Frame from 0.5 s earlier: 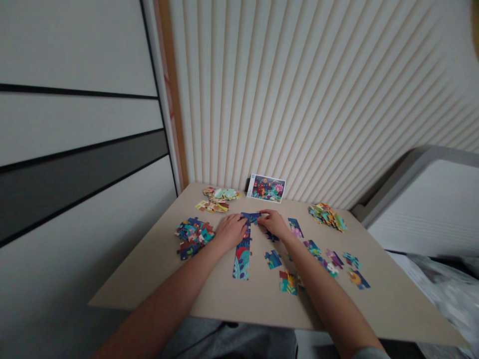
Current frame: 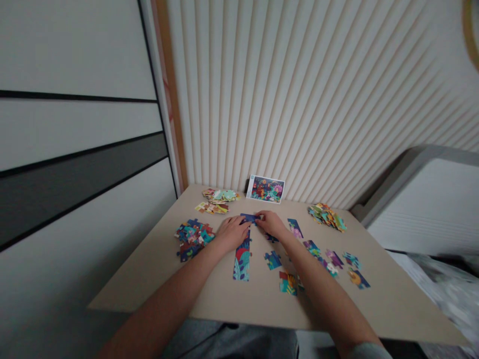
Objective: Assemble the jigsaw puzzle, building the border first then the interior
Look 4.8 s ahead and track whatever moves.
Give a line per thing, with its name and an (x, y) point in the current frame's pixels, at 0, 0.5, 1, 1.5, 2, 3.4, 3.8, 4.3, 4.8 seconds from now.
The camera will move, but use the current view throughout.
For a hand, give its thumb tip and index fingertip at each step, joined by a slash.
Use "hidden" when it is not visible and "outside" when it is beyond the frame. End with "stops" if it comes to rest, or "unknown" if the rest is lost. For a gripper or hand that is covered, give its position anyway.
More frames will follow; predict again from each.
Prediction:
left hand: (248, 230)/(253, 223) (247, 230)/(252, 224) (248, 230)/(252, 226) (249, 238)/(252, 231) (249, 238)/(252, 232) (249, 238)/(252, 232) (249, 238)/(252, 233) (253, 241)/(258, 238) (265, 267)/(275, 271)
right hand: (257, 221)/(255, 217) (281, 218)/(278, 217) (336, 231)/(332, 230) (330, 233)/(326, 231) (325, 233)/(321, 232) (321, 300)/(317, 281) (321, 300)/(310, 283) (320, 296)/(309, 282) (319, 258)/(313, 251)

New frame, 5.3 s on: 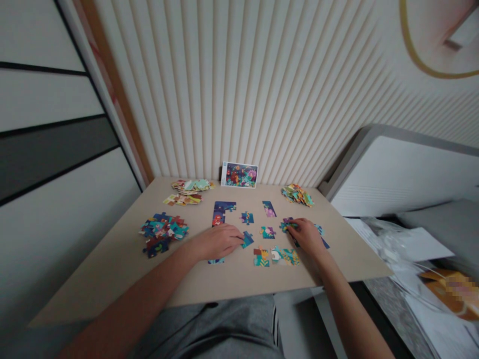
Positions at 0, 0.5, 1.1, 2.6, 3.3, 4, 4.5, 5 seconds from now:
blue puzzle piece with green and yellow leaves: (287, 224) (287, 225) (288, 226) (286, 221) (234, 207) stops
left hand: (237, 246)/(246, 247) (237, 244)/(244, 245) (236, 241)/(243, 241) (235, 234)/(240, 234) (225, 218)/(229, 213) stops
right hand: (288, 227)/(288, 223) (269, 240)/(268, 229) (300, 230)/(299, 226) (282, 227)/(276, 214) (240, 210)/(235, 209) stops

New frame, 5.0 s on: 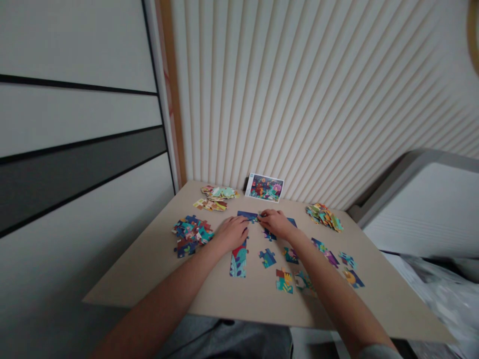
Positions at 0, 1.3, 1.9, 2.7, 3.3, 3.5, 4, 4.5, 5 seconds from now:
left hand: (248, 230)/(251, 224) (248, 230)/(251, 224) (248, 230)/(251, 225) (247, 229)/(250, 225) (252, 226)/(256, 219) (253, 224)/(259, 219) (252, 225)/(259, 218) (252, 225)/(260, 218) (259, 227)/(262, 220)
right hand: (261, 223)/(256, 219) (261, 222)/(261, 214) (259, 221)/(259, 219) (259, 220)/(260, 217) (259, 219)/(258, 216) (259, 219)/(258, 216) (274, 217)/(269, 213) (272, 241)/(272, 230) (276, 237)/(276, 228)

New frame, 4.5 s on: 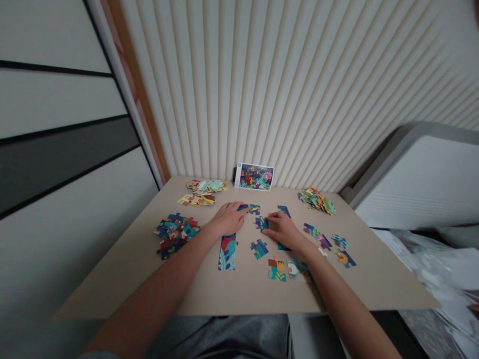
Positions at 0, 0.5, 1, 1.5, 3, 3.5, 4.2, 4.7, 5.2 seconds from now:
blue puzzle piece with teal pattern: (262, 223) (262, 222) (268, 215) (264, 213) (270, 212) (270, 212) (273, 209) stops
left hand: (242, 216)/(251, 208) (249, 218)/(253, 210) (250, 220)/(256, 215) (249, 220)/(255, 214) (252, 222)/(258, 219) (261, 219)/(265, 210) (270, 215)/(273, 212) stops
right hand: (264, 231)/(264, 219) (268, 227)/(267, 217) (274, 210)/(268, 206) (268, 214)/(264, 210) (282, 219)/(281, 208) (280, 220)/(281, 206) (281, 221)/(281, 208) (281, 221)/(280, 209) (281, 219)/(279, 211)

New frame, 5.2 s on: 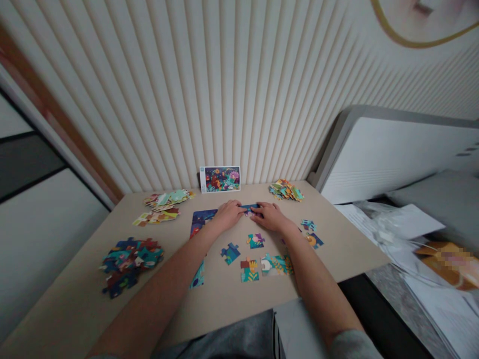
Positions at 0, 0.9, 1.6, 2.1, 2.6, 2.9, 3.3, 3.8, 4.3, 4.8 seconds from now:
left hand: (243, 213)/(247, 211) (199, 235)/(203, 226) stops
right hand: (252, 217)/(250, 209) (256, 213)/(255, 203) (265, 240)/(260, 233) (293, 277)/(286, 268) (294, 276)/(287, 268) (295, 276)/(287, 267) stops

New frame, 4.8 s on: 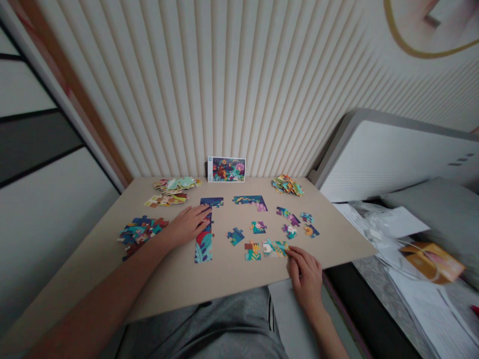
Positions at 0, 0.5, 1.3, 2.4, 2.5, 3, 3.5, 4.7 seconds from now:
right hand: (294, 262)/(287, 253) (295, 262)/(286, 253) (293, 261)/(286, 253) (294, 261)/(286, 253) (294, 261)/(286, 253) (296, 240)/(291, 234) (284, 214)/(286, 209) (292, 211)/(297, 211)

